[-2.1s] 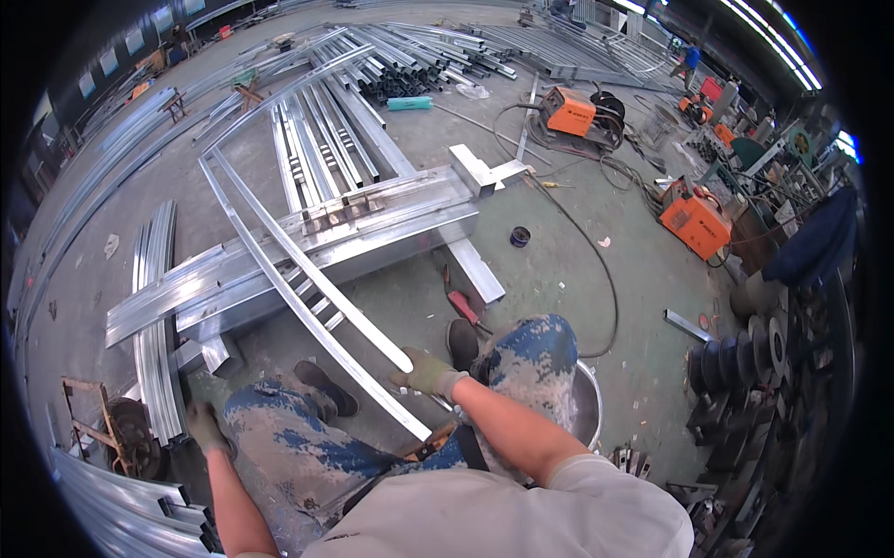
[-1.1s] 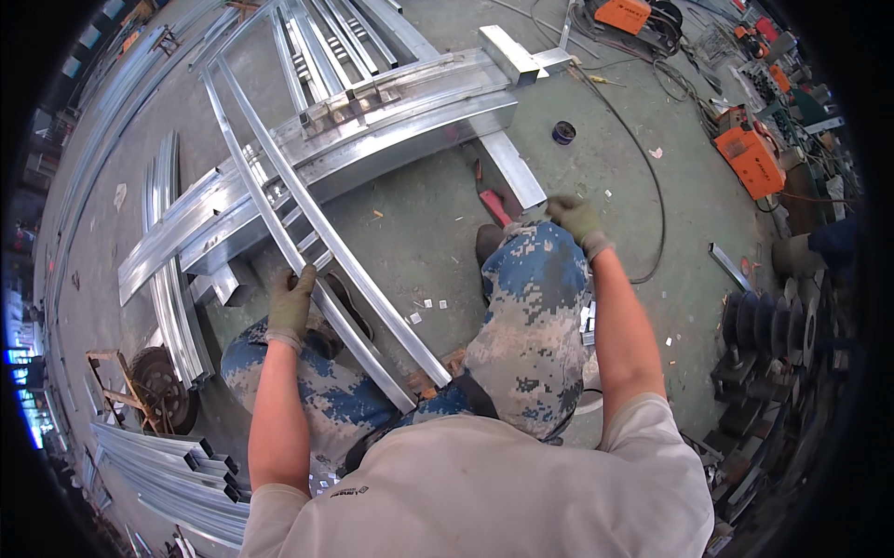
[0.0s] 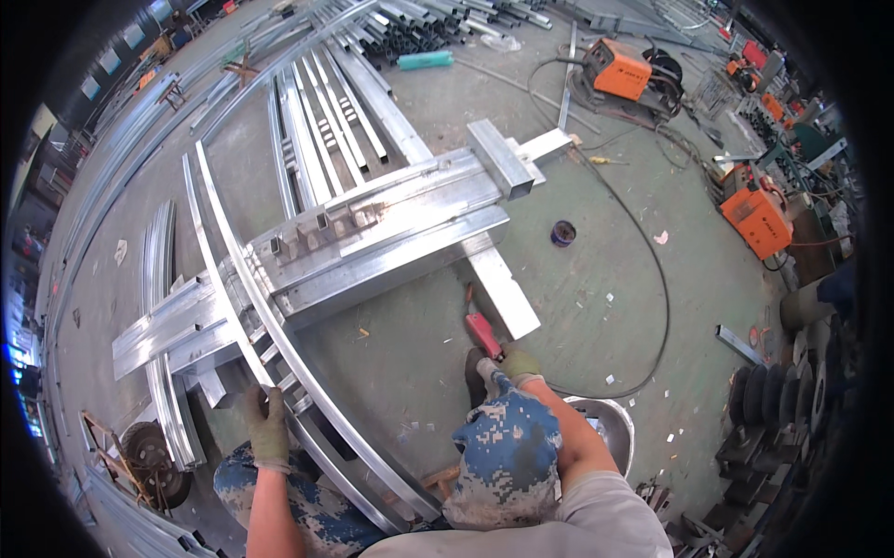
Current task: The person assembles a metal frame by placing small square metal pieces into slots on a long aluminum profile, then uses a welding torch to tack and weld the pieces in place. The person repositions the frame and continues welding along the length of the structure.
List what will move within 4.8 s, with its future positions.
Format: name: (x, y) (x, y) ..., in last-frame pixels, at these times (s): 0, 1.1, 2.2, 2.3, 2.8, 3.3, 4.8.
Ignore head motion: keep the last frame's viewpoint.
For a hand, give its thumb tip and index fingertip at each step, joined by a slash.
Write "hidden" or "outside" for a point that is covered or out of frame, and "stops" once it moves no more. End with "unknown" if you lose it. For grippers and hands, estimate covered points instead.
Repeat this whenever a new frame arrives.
red-handled welding torch: (482, 332) (232, 346) (325, 347) (321, 338) (318, 345) (308, 349) (305, 349)
left hand: (273, 392)/(265, 386) (278, 433)/(296, 384) (371, 406)/(377, 407) (364, 406)/(370, 416) (306, 371)/(289, 351) (316, 368)/(296, 352) (316, 368)/(291, 346)
right hand: (490, 361)/(501, 355) (298, 435)/(288, 402) (322, 357)/(324, 337) (320, 342)/(321, 326) (307, 351)/(314, 354) (303, 351)/(311, 364) (294, 350)/(308, 360)

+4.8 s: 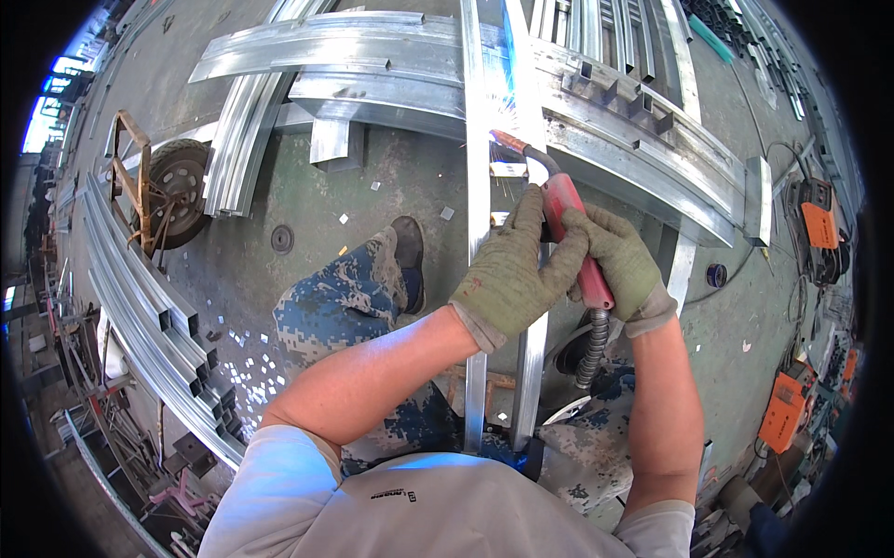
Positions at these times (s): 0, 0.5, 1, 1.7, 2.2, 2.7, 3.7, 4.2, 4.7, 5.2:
red-handled welding torch: (564, 209) (568, 210) (566, 208) (568, 208) (569, 210) (569, 211) (568, 246) stops
left hand: (575, 244)/(536, 187) (575, 249)/(535, 194) (574, 244)/(534, 190) (574, 243)/(545, 206) (576, 245)/(548, 210) (578, 247)/(551, 207) (572, 285)/(549, 233) (574, 288)/(542, 223) (572, 289)/(556, 244) (575, 287)/(556, 240)
right hand: (574, 209)/(555, 221) (576, 213)/(560, 223) (575, 210)/(558, 220) (575, 210)/(558, 221) (576, 216)/(560, 223) (577, 215)/(561, 224) (577, 253)/(560, 260) (576, 250)/(560, 258) (578, 257)/(560, 263) (579, 256)/(560, 261)

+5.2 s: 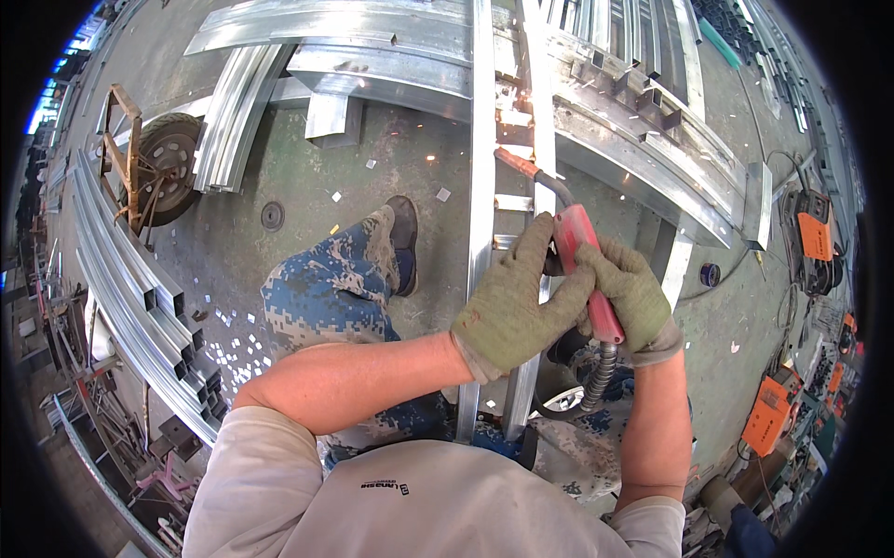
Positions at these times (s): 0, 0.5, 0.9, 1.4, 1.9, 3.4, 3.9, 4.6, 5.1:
red-handled welding torch: (577, 239) (577, 238) (579, 240) (586, 244) (579, 296) stops
left hand: (580, 279)/(562, 229) (577, 281)/(561, 231) (582, 281)/(563, 230) (590, 290)/(569, 229) (577, 353)/(558, 278) (572, 344)/(556, 270) (572, 343)/(559, 275) (572, 346)/(559, 275) (575, 352)/(557, 276)
right hand: (586, 248)/(564, 251) (586, 248)/(566, 252) (587, 250)/(567, 250) (593, 257)/(571, 255) (585, 311)/(566, 294) stops

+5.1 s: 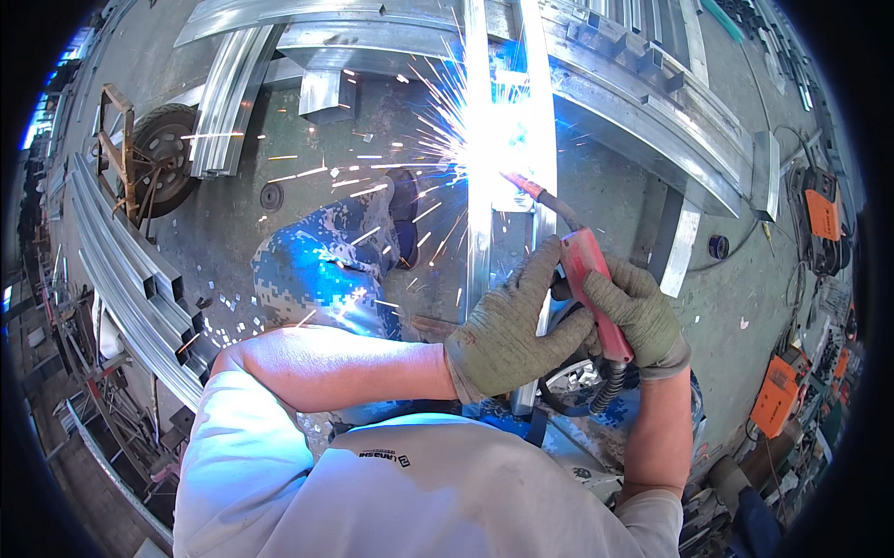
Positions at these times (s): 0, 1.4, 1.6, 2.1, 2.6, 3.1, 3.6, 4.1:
red-handled welding torch: (584, 261) (584, 293) (582, 291) (583, 294) (582, 296) (582, 297) (584, 300) (583, 292)
left hand: (581, 321)/(559, 241) (569, 356)/(555, 273) (572, 356)/(555, 269) (568, 358)/(555, 275) (567, 359)/(557, 277) (565, 359)/(557, 278) (563, 360)/(556, 282) (570, 353)/(558, 273)
right hand: (591, 278)/(569, 260) (586, 313)/(570, 292) (586, 309)/(568, 288) (585, 316)/(569, 296) (585, 317)/(569, 299) (586, 317)/(569, 301) (587, 319)/(570, 304) (586, 312)/(569, 294)

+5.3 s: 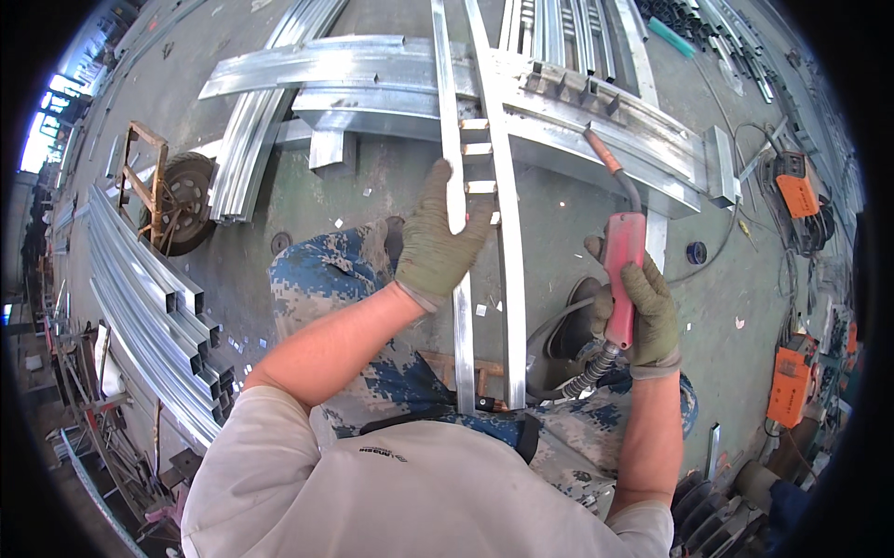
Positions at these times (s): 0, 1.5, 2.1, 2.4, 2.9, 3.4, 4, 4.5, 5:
ladder-like silver metal frame: (474, 124) (514, 116) stops
red-handled welding torch: (624, 248) (590, 291) (577, 284) (575, 276) stops
left hand: (488, 210)/(457, 171) (547, 239)/(528, 226) (582, 278)/(574, 276) (584, 279)/(570, 272) (586, 276)/(567, 268) (586, 276)/(570, 270) stops
right hand: (633, 264)/(611, 239) (580, 307)/(582, 286) (560, 303)/(574, 278) (557, 302)/(573, 274) (558, 297)/(576, 274) (556, 299)/(575, 275) (556, 299)/(576, 276) (556, 302)/(577, 279) (560, 305)/(578, 283)

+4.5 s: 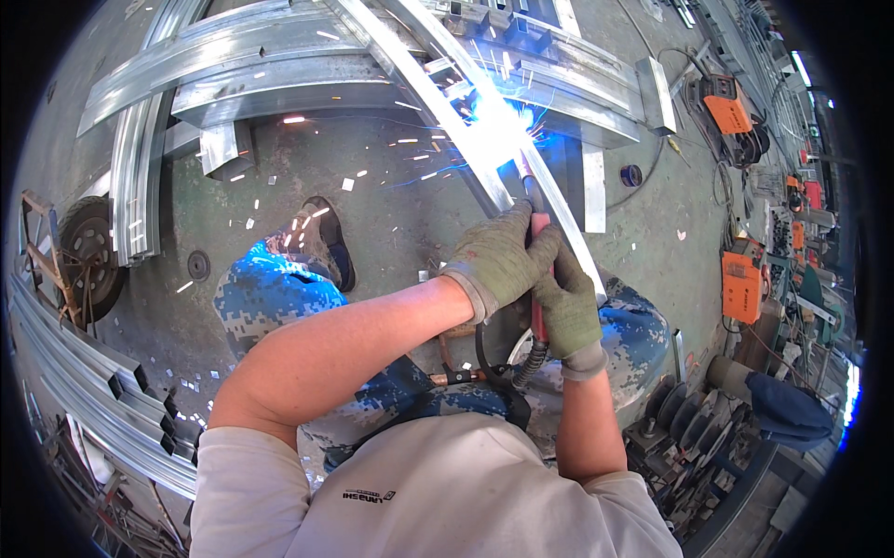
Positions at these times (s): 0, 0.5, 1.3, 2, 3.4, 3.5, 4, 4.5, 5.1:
red-handled welding torch: (539, 232) (542, 233) (543, 232) (548, 235) (529, 202) stops
left hand: (554, 236)/(529, 228) (557, 239)/(532, 230) (557, 238)/(533, 227) (562, 240)/(535, 237) (550, 217)/(516, 194) (550, 218)/(517, 194) (548, 217)/(511, 184) (550, 223)/(515, 195) (549, 225)/(515, 195)
right hand: (526, 267)/(536, 234) (530, 270)/(537, 238) (530, 268)/(539, 236) (534, 266)/(540, 235) (525, 239)/(524, 222) (527, 237)/(525, 220) (521, 238)/(523, 213) stops

